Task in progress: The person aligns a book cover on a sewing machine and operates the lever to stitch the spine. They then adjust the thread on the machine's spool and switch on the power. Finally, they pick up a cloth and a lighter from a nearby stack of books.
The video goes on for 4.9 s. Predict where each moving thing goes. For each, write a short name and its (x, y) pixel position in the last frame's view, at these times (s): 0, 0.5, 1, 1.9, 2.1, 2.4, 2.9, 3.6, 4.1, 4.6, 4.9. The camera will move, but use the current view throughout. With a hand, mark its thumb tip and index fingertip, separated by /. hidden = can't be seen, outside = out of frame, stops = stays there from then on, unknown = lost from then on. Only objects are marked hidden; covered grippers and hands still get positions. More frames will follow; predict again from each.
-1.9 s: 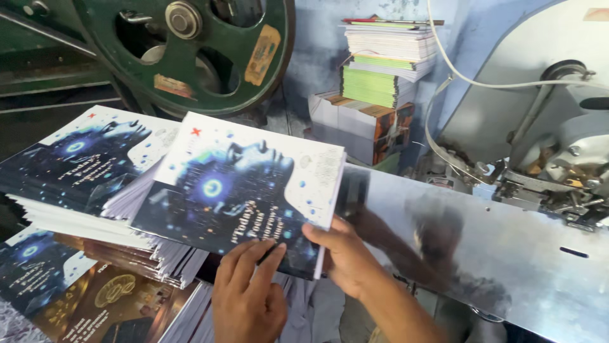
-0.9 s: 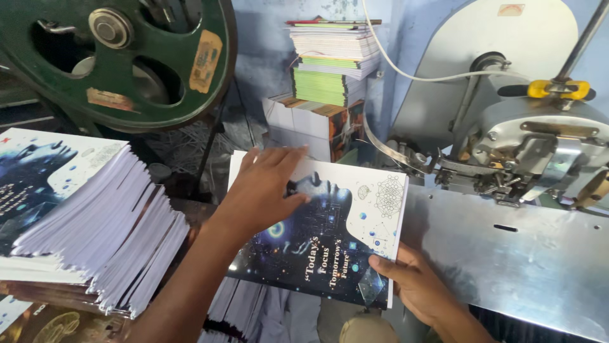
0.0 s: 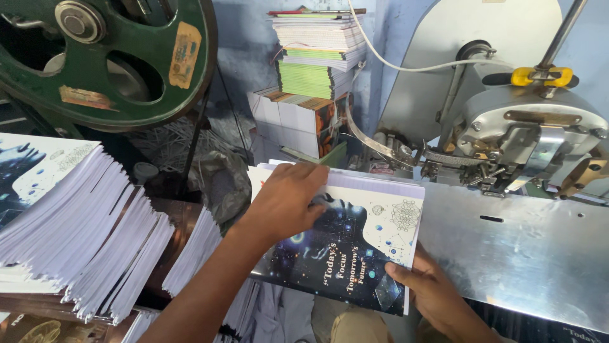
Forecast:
notebook with blue face cover: (335, 238) (345, 242) (351, 240) (344, 245) (339, 245) (334, 245) (316, 228) (286, 234) (258, 216) (249, 203) (265, 201)
left hand: (321, 210)/(323, 175) (332, 216)/(333, 188) (321, 207)/(318, 175) (280, 261)/(285, 248) (279, 263)/(282, 251) (274, 265)/(277, 259) (262, 258)/(267, 251) (222, 269)/(224, 245) (121, 263)/(180, 234) (166, 226)/(168, 218) (193, 201)/(195, 190)
right hand: (391, 266)/(385, 239) (397, 271)/(391, 246) (408, 272)/(401, 248) (410, 270)/(399, 250) (409, 268)/(397, 250) (412, 261)/(404, 241) (409, 303)/(390, 250) (376, 293)/(356, 264) (335, 275)/(323, 258) (316, 240)/(307, 224) (325, 223)/(318, 211)

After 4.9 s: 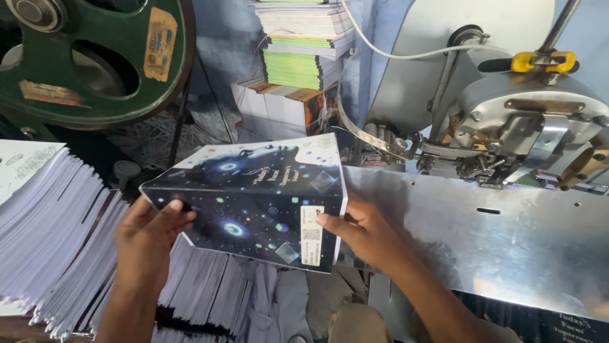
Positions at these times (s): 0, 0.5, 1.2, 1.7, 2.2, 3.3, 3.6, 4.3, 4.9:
notebook with blue face cover: (255, 200) (288, 205) (319, 210) (336, 215) (353, 220) (400, 228) (413, 232) (434, 235) (443, 238)
left hand: (176, 204)/(179, 191) (230, 168)/(229, 163) (273, 170)/(258, 158) (290, 172)/(277, 149) (305, 179)/(292, 156) (348, 186)/(335, 163) (360, 188)/(347, 164) (378, 194)/(365, 169) (387, 196)/(374, 170)
right hand: (321, 220)/(312, 208) (350, 201)/(345, 194) (378, 187)/(394, 212) (396, 191)/(410, 216) (414, 201)/(430, 223) (466, 209)/(473, 225) (482, 211)/(489, 227) (504, 222)/(529, 188) (514, 226)/(527, 193)

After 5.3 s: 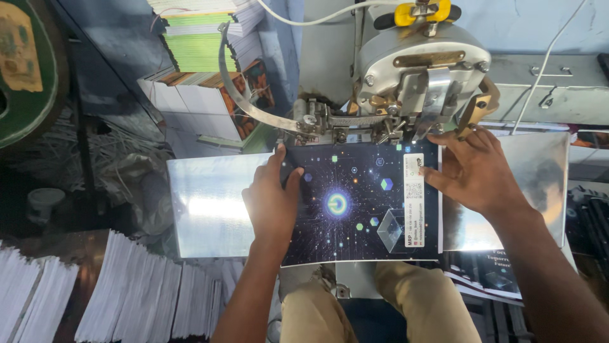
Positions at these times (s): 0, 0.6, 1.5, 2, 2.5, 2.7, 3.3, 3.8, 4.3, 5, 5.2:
notebook with blue face cover: (360, 203) (360, 204) (387, 199) (402, 198) (415, 199) (417, 199) (421, 201) (423, 199) (432, 200) (460, 197) (465, 197)
left hand: (299, 170)/(279, 146) (299, 177)/(285, 158) (327, 172)/(314, 153) (342, 171)/(328, 152) (355, 175)/(341, 153) (357, 175)/(343, 153) (360, 175)/(346, 153) (356, 176)/(349, 153) (362, 178)/(356, 158) (388, 175)/(380, 155) (393, 176)/(385, 155)
right hand: (425, 178)/(434, 139) (425, 177)/(433, 140) (424, 163)/(436, 133) (421, 166)/(426, 134) (414, 171)/(437, 130) (417, 171)/(440, 131) (420, 172)/(447, 132) (421, 171)/(447, 131) (436, 156)/(453, 132) (421, 153)/(423, 142) (426, 153)/(427, 139)

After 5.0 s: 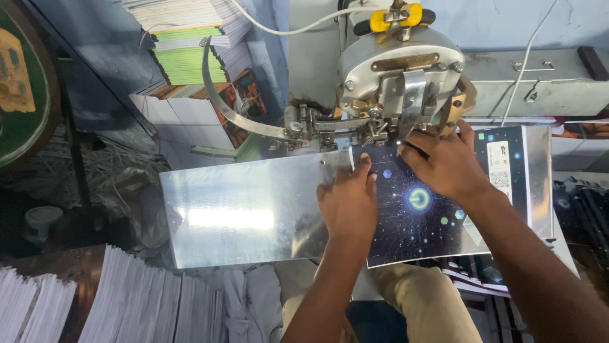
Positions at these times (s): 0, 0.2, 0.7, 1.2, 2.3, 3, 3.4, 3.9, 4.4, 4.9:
notebook with blue face cover: (442, 196) (448, 196) (455, 196) (455, 196) (456, 197) (456, 197) (463, 192) (471, 187) (493, 180) (522, 177)
left hand: (373, 179)/(366, 159) (378, 179)/(370, 159) (385, 179)/(376, 158) (385, 179)/(377, 158) (387, 178)/(379, 159) (386, 184)/(378, 159) (390, 190)/(383, 160) (387, 190)/(383, 164) stops
right hand: (404, 155)/(406, 145) (409, 156)/(410, 141) (412, 155)/(411, 139) (413, 154)/(413, 139) (424, 166)/(429, 138) (447, 181)/(442, 133) (453, 175)/(451, 136) (461, 170)/(461, 125) (486, 156)/(485, 128) (529, 148)/(534, 127)

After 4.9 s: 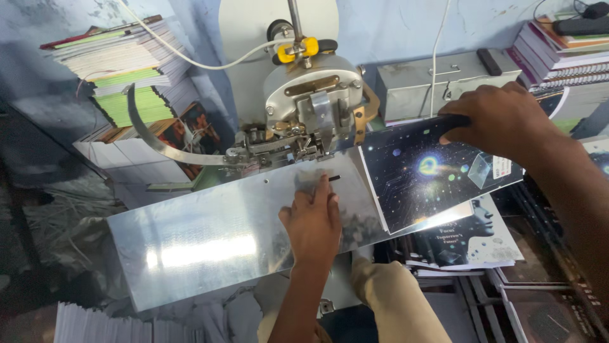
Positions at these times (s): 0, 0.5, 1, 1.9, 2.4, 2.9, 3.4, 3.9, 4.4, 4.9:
notebook with blue face cover: (447, 167) (469, 137) (502, 63) (471, 165) (457, 168) (458, 176) (479, 180) outside (562, 192) (502, 183)
left hand: (334, 200)/(326, 177) (337, 203)/(326, 175) (339, 204)/(326, 174) (355, 207)/(339, 183) (393, 178)/(408, 183) (392, 180)/(402, 185) (393, 187)/(405, 190) (386, 191)/(393, 195) stops
right hand: (447, 141)/(449, 122) (493, 115)/(504, 99) (537, 74)/(542, 71) (430, 182)/(420, 154) (403, 197)/(405, 167) (443, 221)/(454, 194) (500, 233)/(487, 223) (545, 236)/(538, 223) (541, 249)/(542, 240) (505, 241)/(506, 235)

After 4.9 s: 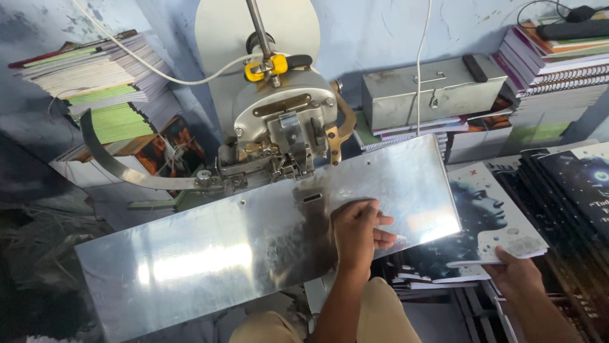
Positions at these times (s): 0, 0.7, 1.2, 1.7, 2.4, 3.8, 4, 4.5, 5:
notebook with blue face cover: (481, 215) (467, 219) (463, 225) (449, 245) (449, 245) (449, 245) hidden hidden hidden
left hand: (375, 203)/(383, 206) (374, 204)/(381, 208) (369, 202)/(377, 206) (373, 206)/(382, 208) (378, 210)/(385, 209) (343, 211)/(352, 201) (287, 179)/(284, 156) (284, 122)/(255, 96) (285, 118)/(257, 93)
right hand: (499, 248)/(501, 242) (474, 273)/(476, 257) (484, 256)/(481, 261) (494, 253)/(500, 262) (425, 153)/(432, 133) (303, 111)/(314, 88) (308, 112)/(318, 89) (310, 113)/(318, 88) (330, 120)/(340, 96)

